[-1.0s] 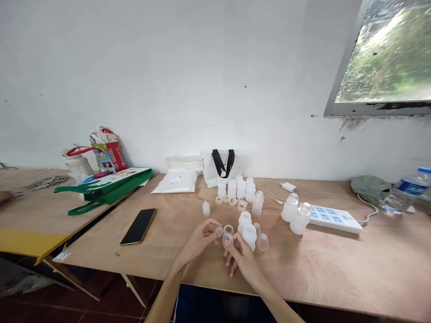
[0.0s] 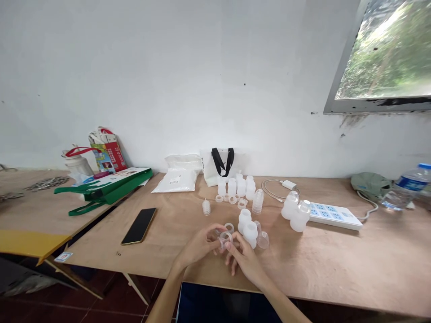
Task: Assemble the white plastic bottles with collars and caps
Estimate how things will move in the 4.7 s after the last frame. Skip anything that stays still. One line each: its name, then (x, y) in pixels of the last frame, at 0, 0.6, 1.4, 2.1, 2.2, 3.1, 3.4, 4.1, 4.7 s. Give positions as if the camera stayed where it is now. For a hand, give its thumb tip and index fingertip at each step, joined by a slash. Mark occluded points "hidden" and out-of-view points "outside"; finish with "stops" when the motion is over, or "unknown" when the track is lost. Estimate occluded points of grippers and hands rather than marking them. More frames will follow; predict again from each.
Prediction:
white plastic bottle: (250, 234) (250, 234) (250, 234) (250, 234) (250, 234) (250, 234) (250, 234) (251, 225) (254, 220)
white screw collar: (226, 239) (220, 240) (228, 242) (218, 241) (218, 238) (225, 233) (225, 231) (225, 229) (233, 232)
clear silicone nipple: (224, 237) (220, 239) (228, 241) (218, 240) (217, 237) (224, 233) (225, 231) (225, 228) (233, 231)
clear dome cap: (263, 240) (264, 236) (265, 232) stops
left hand: (229, 242)/(230, 234) (223, 242)/(222, 239) (228, 241)/(232, 229) (220, 241)/(225, 239) (220, 238)/(224, 240) (227, 233)/(231, 229) (229, 232)/(231, 226) (230, 230)/(228, 225) (233, 231)/(236, 228)
right hand: (225, 242)/(227, 245) (244, 237)/(239, 238) (264, 234)/(256, 222) (255, 225)/(248, 219) (253, 222)/(248, 218) (249, 212)/(245, 212) unknown

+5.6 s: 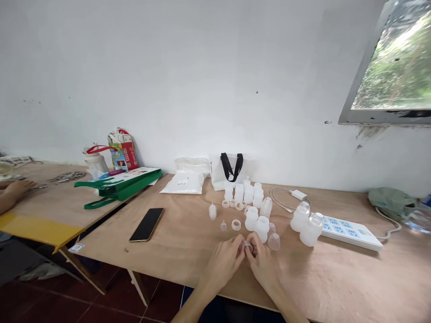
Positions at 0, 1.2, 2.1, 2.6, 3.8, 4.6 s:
white screw collar: (246, 244) (240, 242) (243, 244) (242, 244) (243, 245) (239, 252)
clear silicone nipple: (246, 243) (240, 241) (243, 243) hidden (242, 245) (238, 250)
left hand: (242, 250)/(243, 254) (240, 244)/(243, 245) (239, 247)/(243, 248) (239, 245)/(240, 249) (246, 252)/(247, 246) (240, 243)/(236, 248)
right hand: (245, 244)/(248, 249) (240, 244)/(243, 245) (240, 245)/(242, 245) (241, 244)/(239, 246) (243, 246)/(244, 246) (240, 248)/(240, 252)

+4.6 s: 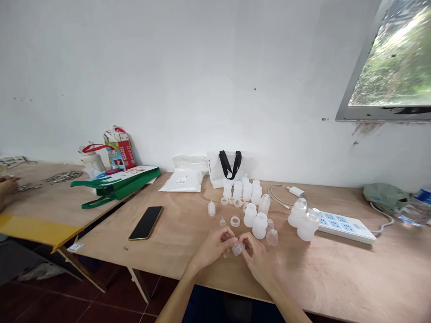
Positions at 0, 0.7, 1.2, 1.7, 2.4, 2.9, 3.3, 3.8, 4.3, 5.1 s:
white plastic bottle: (260, 226) (260, 226) (260, 226) (260, 226) (237, 246) (240, 244) (244, 244) (243, 240) (238, 242) (238, 242)
white screw collar: (238, 248) (230, 247) (230, 247) (231, 247) (236, 234) (241, 233) (247, 234) (257, 236) (254, 242) (256, 240)
clear silicone nipple: (237, 246) (230, 243) (230, 243) (231, 243) (236, 231) (242, 228) (248, 231) (262, 235) (260, 242) (262, 239)
left hand: (239, 239)/(235, 244) (229, 236)/(230, 240) (225, 229)/(224, 237) (237, 260)/(233, 247) (240, 236)/(239, 228) (246, 240)/(242, 227) (252, 255)/(250, 234) (250, 252)/(250, 234) (246, 253)/(243, 235) (246, 245)/(243, 235)
right hand: (239, 244)/(239, 248) (244, 250)/(236, 249) (241, 249)/(235, 249) (261, 226)/(263, 216) (239, 247)/(241, 226) (246, 243)/(241, 226) (249, 237)/(249, 233) (255, 242)/(253, 233) (252, 241)/(250, 240) (252, 249)/(250, 236)

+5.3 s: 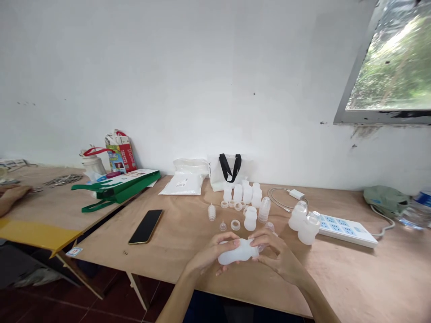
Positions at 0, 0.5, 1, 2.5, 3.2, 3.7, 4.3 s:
white plastic bottle: (237, 252) (237, 240) (235, 242) (238, 249) (240, 254) (239, 247) (228, 230)
white screw collar: (255, 249) (254, 240) (252, 241) (256, 244) (255, 238) (254, 237) (237, 220)
clear silicone nipple: (261, 248) (259, 239) (258, 241) (262, 243) (260, 234) (258, 234) (241, 216)
left hand: (242, 242)/(244, 244) (246, 249)/(242, 234) (244, 250)/(239, 234) (237, 233)/(241, 244) (245, 250)/(248, 247) (249, 256)/(247, 240) (236, 237)/(233, 226)
right hand: (252, 257)/(250, 247) (255, 243)/(251, 236) (251, 246)/(246, 234) (249, 256)/(244, 236) (257, 245)/(245, 233) (250, 241)/(245, 230) (275, 231)/(273, 230)

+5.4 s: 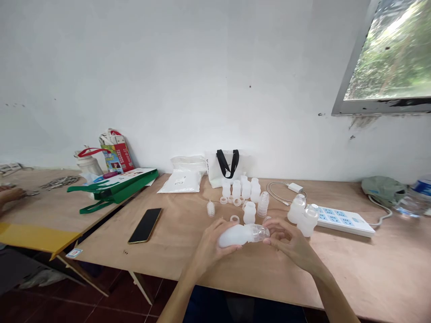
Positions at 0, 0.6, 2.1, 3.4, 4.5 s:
white plastic bottle: (235, 236) (239, 240) (240, 239) (281, 239) (303, 221)
white screw collar: (253, 233) (255, 237) (241, 229) (283, 229) (307, 213)
clear silicone nipple: (260, 233) (262, 237) (241, 225) (284, 224) (309, 209)
clear dome cap: (261, 233) (262, 237) (241, 227) (283, 225) (308, 210)
capped white baby bottle: (308, 221) (308, 221) (308, 221) (308, 221) (323, 219)
left hand: (242, 247)/(239, 225) (247, 252)/(243, 228) (250, 255)/(246, 238) (248, 251)/(252, 242) (247, 251)/(252, 242)
right hand: (263, 238)/(262, 230) (262, 243)/(260, 231) (251, 244)/(245, 246) (279, 242)/(286, 241) (299, 223)/(307, 225)

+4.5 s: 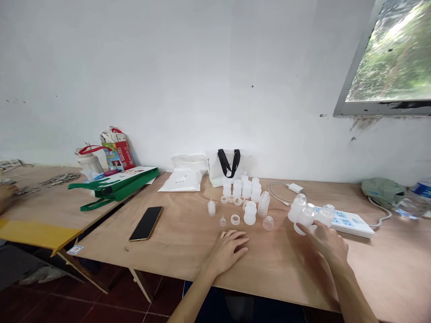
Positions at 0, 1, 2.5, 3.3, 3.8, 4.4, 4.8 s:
left hand: (248, 250)/(252, 241) (245, 248)/(251, 241) (245, 249)/(252, 241) (234, 236)/(240, 239) (231, 237)/(232, 225) (230, 237)/(233, 233) (228, 237)/(231, 236)
right hand: (299, 223)/(307, 225) (251, 245)/(245, 241) (249, 244)/(241, 238) (248, 243)/(241, 240) (248, 243)/(241, 239) (241, 246)/(237, 244) (238, 238)/(232, 231)

